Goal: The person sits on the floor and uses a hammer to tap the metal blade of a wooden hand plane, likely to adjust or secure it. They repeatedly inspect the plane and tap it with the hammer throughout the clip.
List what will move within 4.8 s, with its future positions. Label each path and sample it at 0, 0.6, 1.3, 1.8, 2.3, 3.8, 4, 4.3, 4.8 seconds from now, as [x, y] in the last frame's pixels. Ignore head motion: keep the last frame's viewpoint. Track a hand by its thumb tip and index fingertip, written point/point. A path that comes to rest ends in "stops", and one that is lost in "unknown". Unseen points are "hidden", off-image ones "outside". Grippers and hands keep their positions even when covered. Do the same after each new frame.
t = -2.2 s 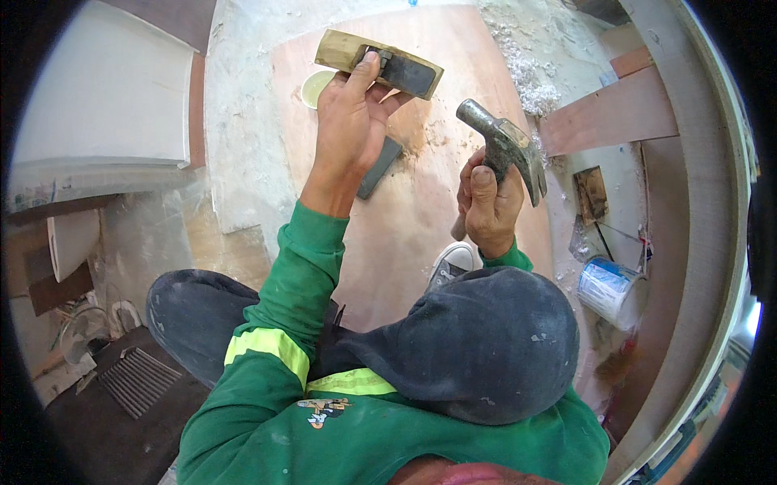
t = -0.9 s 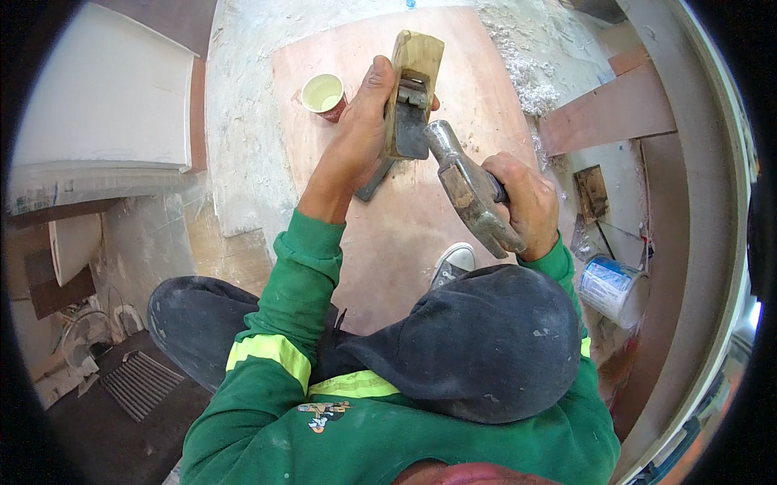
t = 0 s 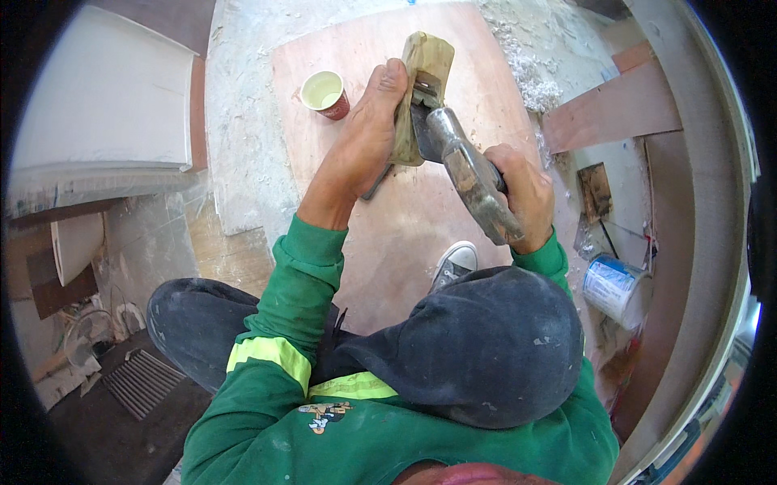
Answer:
wooden hand plane: [421, 97] [414, 98] [401, 95] [362, 54] [328, 32] [308, 56] [314, 61] [314, 65] [315, 58]
claw hammer with wooden handle: [478, 177] [462, 154] [483, 155] [469, 188] outside [395, 83] [401, 88] [407, 97] [413, 97]
left hand: [387, 64]/[430, 89] [381, 63]/[423, 85] [419, 101]/[415, 70] [380, 77]/[352, 18] [364, 59]/outside [323, 58]/outside [322, 68]/[305, 2] [314, 65]/[306, 5] [311, 70]/[303, 6]
right hand: [465, 178]/[482, 153] [451, 170]/[471, 149] [474, 166]/[477, 169] [455, 192]/[457, 196] outside outside outside outside/[336, 4] outside

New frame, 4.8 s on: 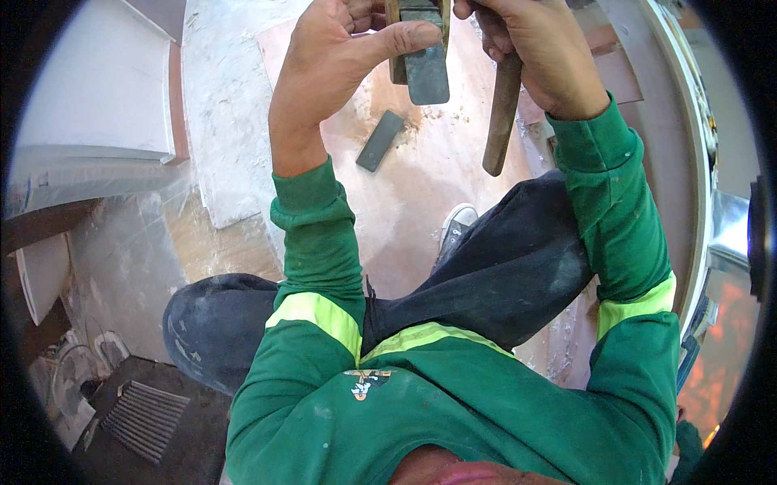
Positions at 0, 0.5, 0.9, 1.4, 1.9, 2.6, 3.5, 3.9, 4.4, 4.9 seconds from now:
wooden hand plane: [420, 22] [415, 26] [414, 26] outside outside outside outside [282, 2] outside outside
claw hammer with wooden handle: [509, 67] [503, 66] [502, 64] [506, 2] outside [488, 7] [488, 12] outside outside [524, 17]
left hand: [435, 29]/outside [430, 30]/outside [433, 29]/outside outside outside [412, 2]/outside outside [261, 4]/outside outside [432, 1]/outside

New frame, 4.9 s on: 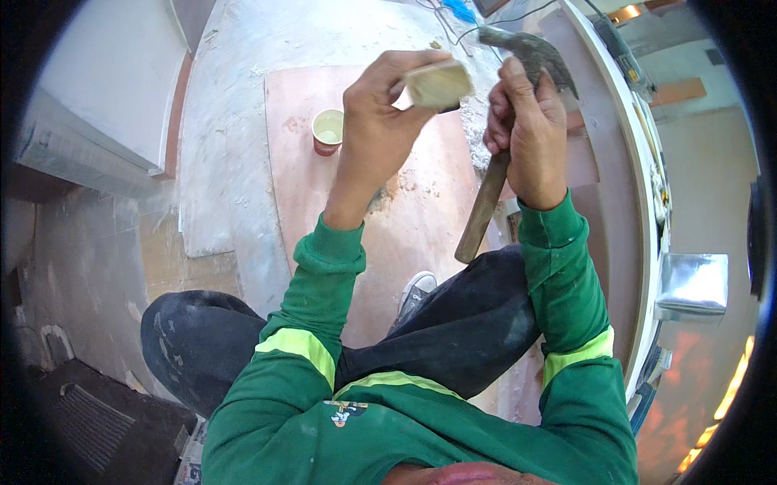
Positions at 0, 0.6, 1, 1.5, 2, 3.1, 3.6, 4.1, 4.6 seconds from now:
wooden hand plane: [437, 84] [461, 102] [448, 94] [436, 91] [433, 94] [424, 98] [422, 95] [420, 94] [336, 56]
claw hammer with wooden handle: [512, 124] [505, 135] [493, 136] [484, 136] [477, 137] [467, 139] [466, 139] [465, 138] [491, 113]
left hand: [443, 97]/[442, 61] [460, 112]/[428, 34] [447, 106]/[406, 19] [439, 107]/[391, 21] [435, 106]/[384, 25] [429, 108]/[379, 28] [426, 108]/[383, 25] [426, 108]/[394, 34] [317, 54]/[330, 51]
right hand: [512, 62]/[501, 78] [496, 72]/[489, 75] [482, 75]/[479, 76] [469, 72]/[467, 82] [462, 71]/[462, 81] [449, 78]/[449, 86] [450, 74]/[451, 86] [448, 77]/[447, 86] [494, 56]/[486, 70]

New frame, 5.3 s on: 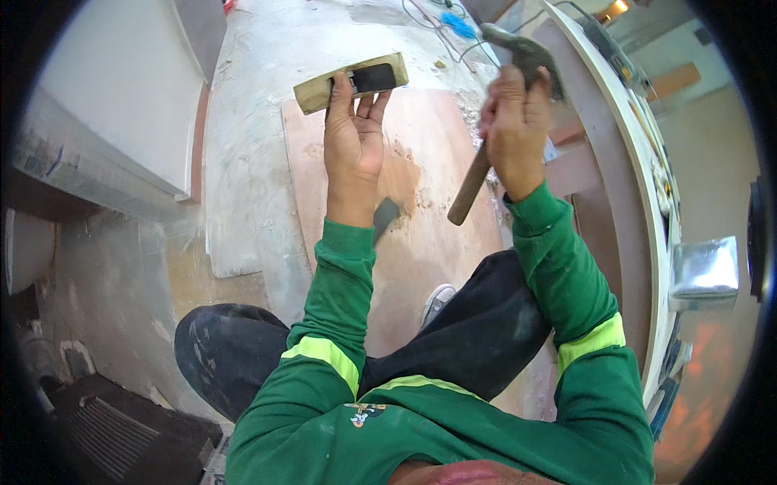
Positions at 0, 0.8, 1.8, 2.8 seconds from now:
wooden hand plane: [351, 82] [439, 115] [432, 112] [427, 111]
claw hammer with wooden handle: [504, 115] [478, 149] [472, 145] [467, 149]
left hand: [340, 78]/[348, 73] [435, 122]/[400, 56] [430, 123]/[383, 56] [428, 119]/[375, 52]
right hand: [491, 71]/[483, 83] [463, 89]/[463, 100] [453, 90]/[454, 97] [450, 91]/[450, 95]

